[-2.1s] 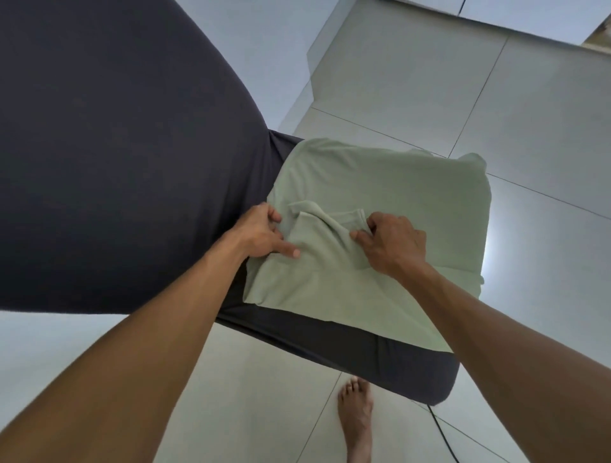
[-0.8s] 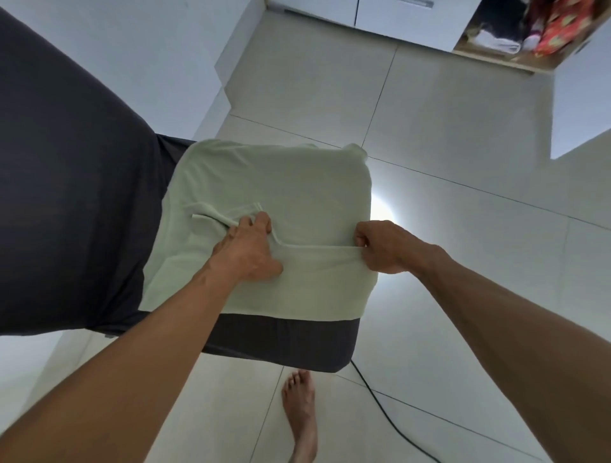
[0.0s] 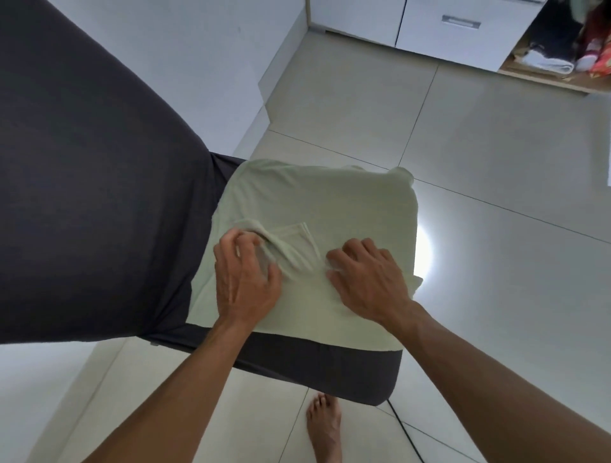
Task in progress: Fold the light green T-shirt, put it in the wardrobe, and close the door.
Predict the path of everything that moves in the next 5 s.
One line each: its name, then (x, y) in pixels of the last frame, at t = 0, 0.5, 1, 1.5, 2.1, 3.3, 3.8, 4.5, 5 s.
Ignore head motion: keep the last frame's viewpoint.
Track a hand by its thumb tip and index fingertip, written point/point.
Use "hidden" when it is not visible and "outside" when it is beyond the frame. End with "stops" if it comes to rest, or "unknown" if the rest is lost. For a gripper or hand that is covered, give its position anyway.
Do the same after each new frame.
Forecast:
light green printed T-shirt: (310, 253) (303, 253) (306, 250) (294, 255) (306, 253) (298, 251) (319, 255) (342, 244) (334, 250)
left hand: (274, 266)/(258, 244) (262, 272)/(235, 256) (266, 210)/(255, 223) (223, 240)/(223, 213) (245, 266)/(246, 245) (279, 260)/(272, 252) (348, 208)/(339, 177) (386, 168)/(375, 169) (360, 169)/(347, 166)
right hand: (335, 273)/(337, 260) (290, 223)/(300, 219) (304, 228)/(311, 215) (293, 257)/(289, 240) (301, 281)/(302, 256) (316, 280)/(314, 259) (365, 205)/(371, 177) (396, 163)/(407, 176) (429, 193)/(445, 189)

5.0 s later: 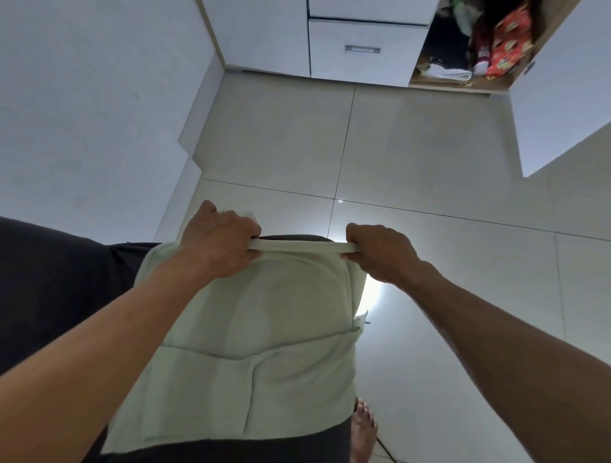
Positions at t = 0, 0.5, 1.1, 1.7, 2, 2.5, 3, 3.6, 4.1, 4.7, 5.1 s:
light green printed T-shirt: (253, 339) (239, 362) (218, 371) (212, 369) (234, 363) (218, 362) (237, 362) (239, 362) (225, 348) (203, 380) (224, 368)
left hand: (265, 245)/(251, 243) (185, 332)/(196, 325) (192, 377)/(180, 371) (156, 350)/(150, 357) (140, 285)/(141, 278) (185, 290)/(183, 286) (260, 303)/(246, 289) (262, 303)/(248, 288) (178, 400)/(166, 394) (154, 395)/(145, 409) (174, 326)/(161, 348)
right hand: (345, 249)/(357, 244) (373, 331)/(366, 317) (250, 388)/(242, 350) (222, 410)/(221, 376) (242, 289)/(240, 275) (280, 316)/(283, 299) (353, 361)/(349, 346) (322, 315)/(327, 282) (220, 406)/(204, 365) (207, 398)/(213, 382) (224, 340)/(240, 335)

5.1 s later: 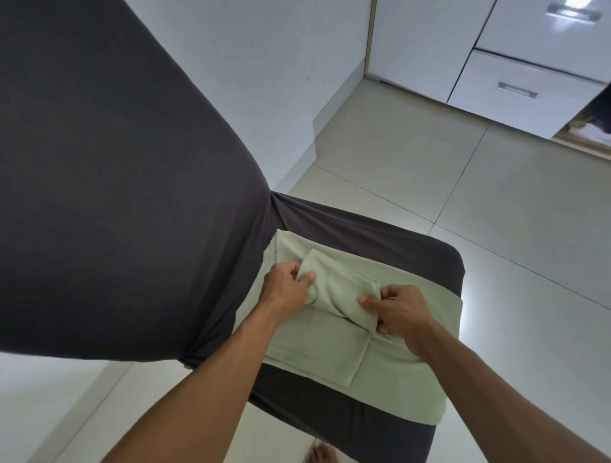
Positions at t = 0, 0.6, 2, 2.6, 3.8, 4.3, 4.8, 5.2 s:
light green printed T-shirt: (348, 325) (351, 318) (364, 316) (374, 331) (565, 402) (541, 390) (371, 327) (353, 317)
left hand: (316, 273)/(304, 286) (301, 266)/(296, 280) (425, 358)/(398, 390) (447, 378)/(421, 389) outside (579, 451)/(583, 456) (293, 322)/(297, 326) (280, 327)/(280, 339)
right hand: (355, 301)/(367, 303) (380, 274)/(398, 281) (445, 313)/(451, 287) (464, 340)/(459, 313) outside (577, 344)/(593, 344) (329, 267)/(330, 274) (306, 268)/(317, 265)

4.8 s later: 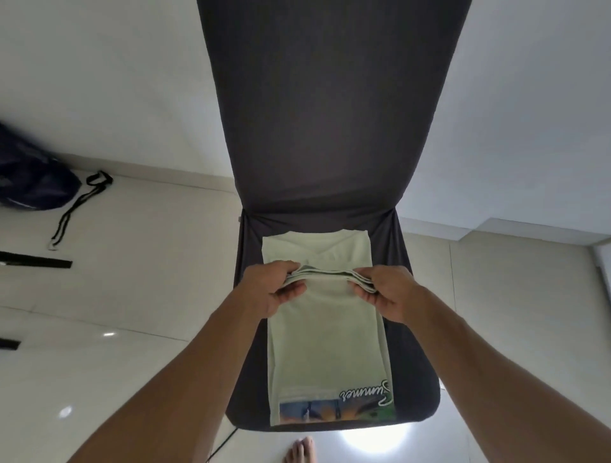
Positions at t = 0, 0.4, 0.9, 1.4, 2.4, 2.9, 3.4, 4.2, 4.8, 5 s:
light green printed T-shirt: (327, 329) (327, 319) (328, 312) (324, 313) (327, 316) (326, 320) (325, 322) (333, 319) (328, 288) (333, 245)
left hand: (302, 266)/(301, 271) (293, 265)/(285, 270) (291, 236)/(284, 248) (291, 283)/(269, 276) (319, 352)/(311, 324) (314, 366)/(286, 337) (357, 335)/(345, 347) (317, 270)/(321, 294) (271, 240)/(270, 258) (276, 201)/(277, 220)
right hand: (356, 275)/(351, 279) (346, 263)/(353, 270) (353, 233)/(354, 246) (357, 276)/(371, 266) (331, 372)/(339, 329) (366, 361)/(390, 338) (362, 372)/(367, 369) (360, 345)/(337, 387) (378, 258)/(381, 281) (387, 208)/(391, 228)

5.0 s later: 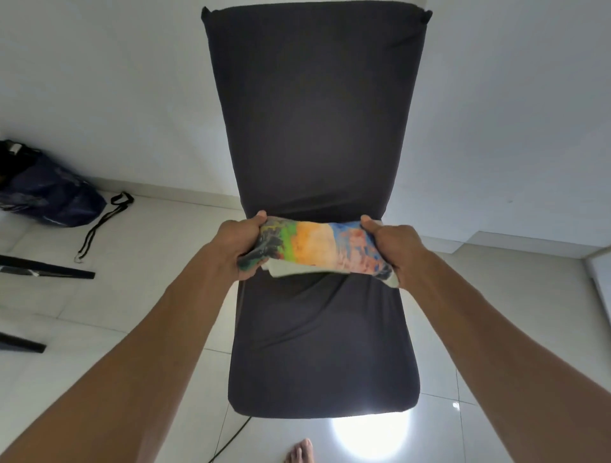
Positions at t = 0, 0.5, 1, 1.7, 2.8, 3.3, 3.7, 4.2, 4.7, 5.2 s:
light green printed T-shirt: (315, 248) (324, 317) (323, 320) (324, 318) (365, 302) outside hidden hidden hidden hidden
left hand: (269, 213)/(270, 228) (284, 329)/(281, 349) (287, 348)/(276, 363) (289, 314)/(285, 329) (352, 261)/(355, 246) unknown
right hand: (358, 219)/(363, 234) (360, 327)/(363, 336) (364, 346)/(373, 352) (363, 317)/(368, 332) (401, 269)/(389, 268) unknown

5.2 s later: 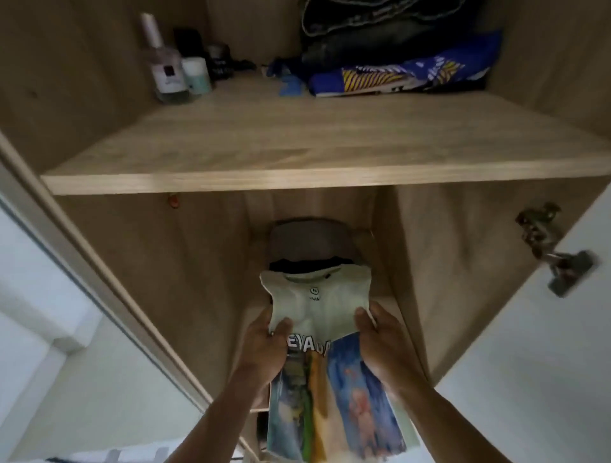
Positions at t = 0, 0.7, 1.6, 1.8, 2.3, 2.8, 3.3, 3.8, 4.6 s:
light green printed T-shirt: (323, 361) (316, 316) (315, 325) (316, 326) (316, 323) (316, 325) (317, 323) (316, 330) (316, 330)
left hand: (289, 320)/(294, 310) (291, 283)/(290, 275) (278, 331)/(273, 346) (280, 343)/(272, 352) (313, 324)/(306, 307) (311, 333)/(300, 312) (310, 330)/(301, 313) (300, 354)/(297, 341) unknown
right hand: (360, 310)/(350, 307) (342, 278)/(337, 272) (350, 323)/(362, 323) (354, 336)/(366, 337) (325, 317)/(334, 299) (329, 330)/(339, 309) (329, 331)/(339, 311) (338, 349)/(346, 325) unknown

